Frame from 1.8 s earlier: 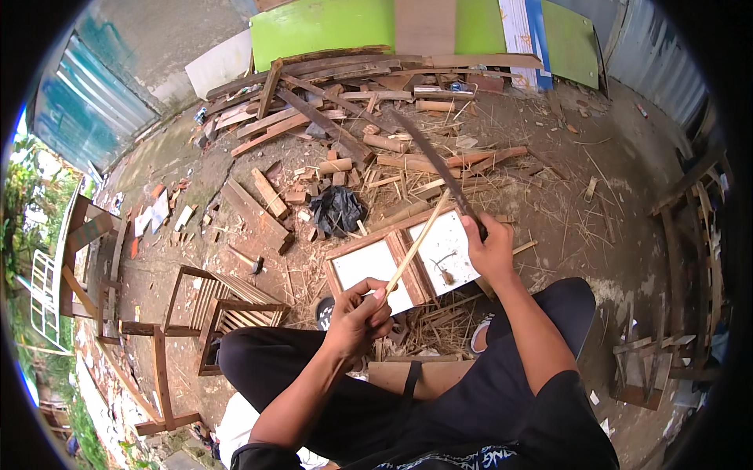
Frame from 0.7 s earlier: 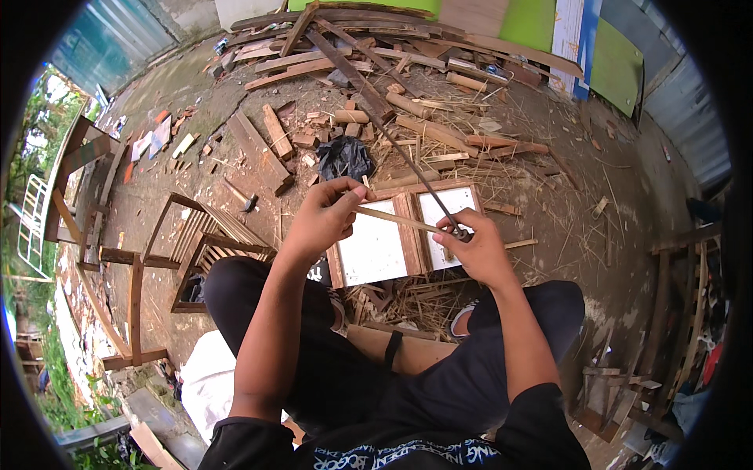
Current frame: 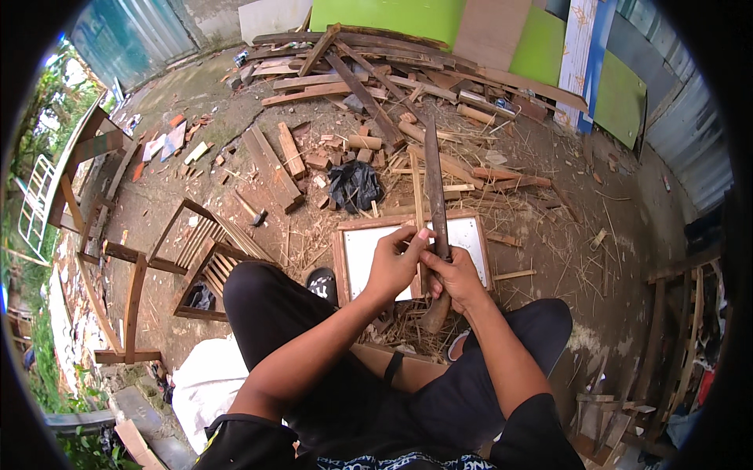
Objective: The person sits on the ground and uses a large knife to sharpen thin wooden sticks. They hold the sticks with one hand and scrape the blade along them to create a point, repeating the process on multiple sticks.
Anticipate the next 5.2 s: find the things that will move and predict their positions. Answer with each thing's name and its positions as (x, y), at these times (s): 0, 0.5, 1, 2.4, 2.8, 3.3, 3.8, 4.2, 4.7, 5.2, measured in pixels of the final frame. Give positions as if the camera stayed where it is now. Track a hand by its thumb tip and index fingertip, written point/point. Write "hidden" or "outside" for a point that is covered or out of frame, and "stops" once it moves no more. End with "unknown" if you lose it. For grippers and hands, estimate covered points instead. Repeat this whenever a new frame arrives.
large machete knife: (437, 206) (382, 230) (389, 282) (392, 304) (403, 276) (481, 231) (422, 244) (496, 232) (378, 288) (511, 200)
thin wooden stick: (419, 217) (391, 238) (418, 267) (414, 283) (412, 282) (413, 271) (418, 269) (415, 260) (411, 259) (414, 281)
left hand: (423, 231)/(430, 238) (382, 257)/(392, 256) (404, 292)/(412, 295) (399, 310)/(400, 314) (396, 310)/(400, 312) (394, 303)/(403, 305) (402, 296)/(413, 296) (399, 293)/(415, 290) (395, 297)/(401, 305) (389, 314)/(391, 323)
right hand: (422, 249)/(421, 263) (412, 267)/(413, 256) (420, 302)/(432, 305) (417, 318)/(436, 311) (431, 293)/(449, 293) (480, 247)/(474, 262) (442, 265)/(460, 269) (483, 246)/(488, 227) (424, 315)/(420, 301) (514, 225)/(514, 221)

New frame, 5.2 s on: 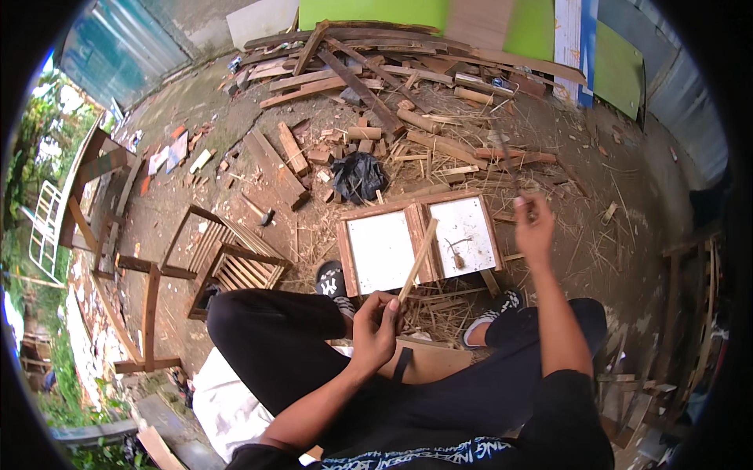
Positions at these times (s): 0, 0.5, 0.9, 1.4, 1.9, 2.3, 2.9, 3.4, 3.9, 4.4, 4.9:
large machete knife: (513, 176) (377, 271) (409, 237) (489, 192) (442, 221) (512, 180) (440, 205) (428, 224) (429, 210) (393, 202) (352, 208)
thin wooden stick: (416, 263) (409, 242) (403, 252) (396, 238) (422, 238) (393, 240) (386, 255) stops
thin wooden stick: hidden hidden hidden hidden hidden hidden hidden hidden (354, 302) (322, 294) (354, 262)
left hand: (395, 300)/(398, 309) (396, 279)/(400, 286) (393, 283)/(396, 292) (392, 263)/(404, 268) (407, 261)/(418, 272) (388, 253)/(389, 248) (323, 281)/(325, 277) (369, 292)/(355, 287) (327, 292)/(322, 289) (270, 279)/(265, 272) (303, 216)/(297, 203)
right hand: (519, 201)/(519, 198) (429, 294)/(425, 280) (443, 259)/(440, 246) (477, 223)/(477, 220) (437, 235)/(442, 242) (491, 195)/(489, 204) (440, 233)/(442, 236) (441, 261)/(443, 261) (434, 249)/(435, 252) (398, 244)/(401, 245) (370, 270)/(373, 262)

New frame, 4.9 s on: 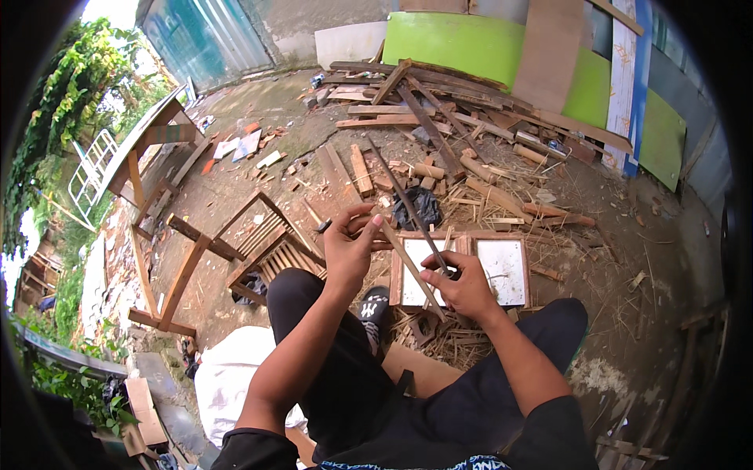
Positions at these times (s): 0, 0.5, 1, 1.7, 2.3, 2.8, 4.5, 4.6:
large machete knife: (418, 221) (482, 195) (505, 189) (438, 223) (582, 197) (568, 198) (566, 233) (560, 236)
thin wooden stick: (409, 266) (460, 228) (477, 199) (478, 208) (495, 247) (485, 228) (526, 255) (521, 252)
left hand: (378, 216)/(374, 206) (460, 233)/(461, 235) (468, 217)/(474, 220) (464, 227)/(467, 226) (467, 258)/(475, 263) (469, 245)/(481, 243) (504, 274)/(512, 268) (501, 270)/(510, 264)
right hand: (422, 274)/(425, 271) (462, 238)/(464, 240) (510, 221)/(493, 226) (465, 254)/(477, 250) (574, 210)/(569, 222) (552, 243)/(553, 231) (559, 276)/(564, 268) (559, 276)/(564, 268)

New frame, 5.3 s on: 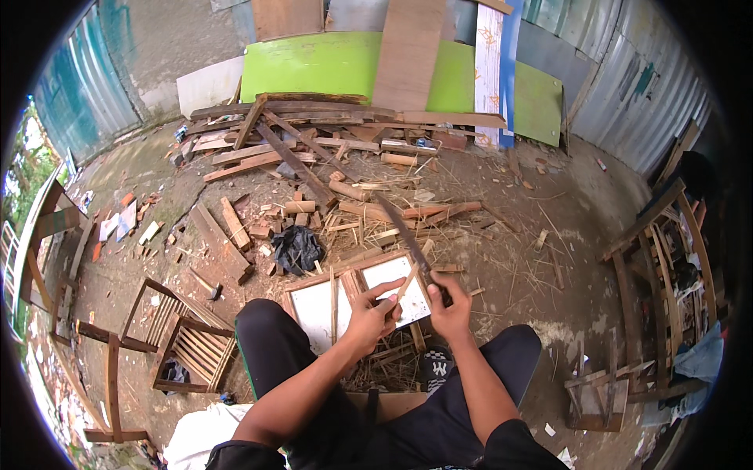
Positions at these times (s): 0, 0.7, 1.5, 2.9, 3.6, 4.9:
large machete knife: (412, 244) (392, 260) (462, 226) (365, 280) (364, 278) (385, 266)
thin wooden stick: (409, 277) (403, 264) (417, 275) (386, 256) (384, 255) (386, 276)
left hand: (394, 293)/(401, 279) (388, 291)/(394, 276) (396, 300)/(406, 285) (375, 279)/(380, 270) (373, 292)/(376, 269) (371, 293)/(382, 287)
right hand: (425, 292)/(425, 279) (420, 295)/(421, 283) (461, 263)/(463, 256) (401, 319)/(399, 306) (399, 317)/(396, 303) (415, 308)/(416, 293)

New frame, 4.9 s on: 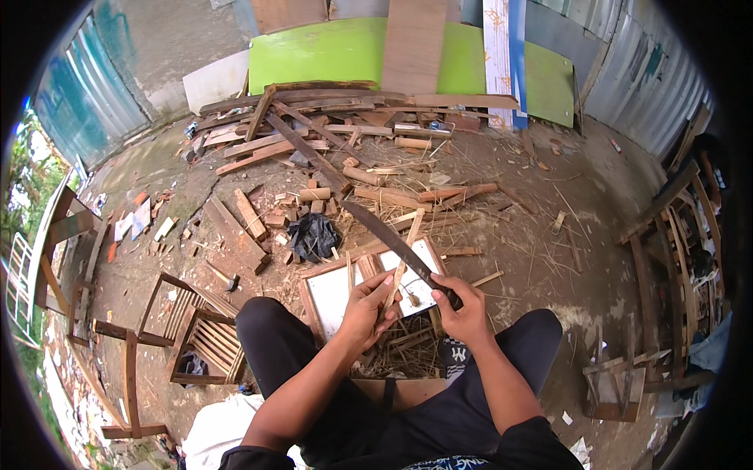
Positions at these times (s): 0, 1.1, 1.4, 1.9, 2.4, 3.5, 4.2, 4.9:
large machete knife: (402, 249) (401, 243) (443, 240) (390, 257) (370, 271) (398, 241) (461, 216) (477, 239)
thin wooden stick: (404, 258) (407, 258) (415, 275) (397, 246) (385, 245) (398, 258) (400, 257) (394, 240)
left hand: (388, 277)/(400, 271) (398, 283)/(404, 267) (412, 304)/(421, 289) (384, 274)/(390, 258) (378, 278)/(388, 282) (389, 294)/(394, 270) (386, 281)/(398, 275) (332, 231)/(375, 229)
right hand: (434, 292)/(435, 276) (425, 287)/(428, 274) (452, 261)/(453, 257) (425, 297)/(425, 279) (411, 308)/(408, 290) (427, 280)/(428, 266) (458, 254)/(450, 251) (460, 232)/(459, 243)

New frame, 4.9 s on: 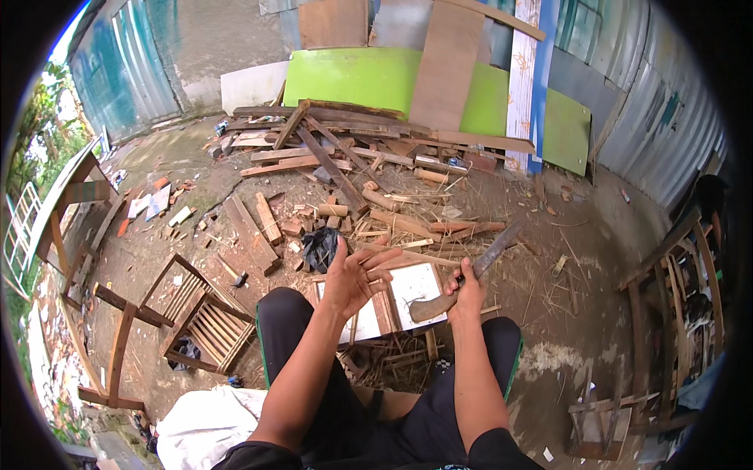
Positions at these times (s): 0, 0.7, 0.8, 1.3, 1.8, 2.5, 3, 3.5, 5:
large machete knife: (480, 266) (469, 247) (455, 257) (401, 254) (381, 256) (350, 249) (341, 260) (443, 227) (409, 255)
thin wooden stick: (406, 255) (403, 235) (409, 235) (414, 237) (394, 242) (348, 259) (353, 251) (361, 268) (354, 260)
left hand: (353, 238)/(390, 244) (401, 253)/(412, 249) (405, 256)/(411, 246) (403, 263)/(405, 256) (384, 267)/(386, 265) (341, 279)/(343, 268) (348, 280)/(347, 273) (353, 293)/(357, 284) (345, 282)/(351, 275)
right hand: (465, 258)/(463, 268) (463, 275)/(449, 268) (452, 287)/(446, 275) (422, 298)/(424, 287) (405, 295)/(406, 285) (376, 284)/(378, 275) (371, 295)/(372, 285) (435, 255)/(436, 255) (411, 278)/(411, 271)

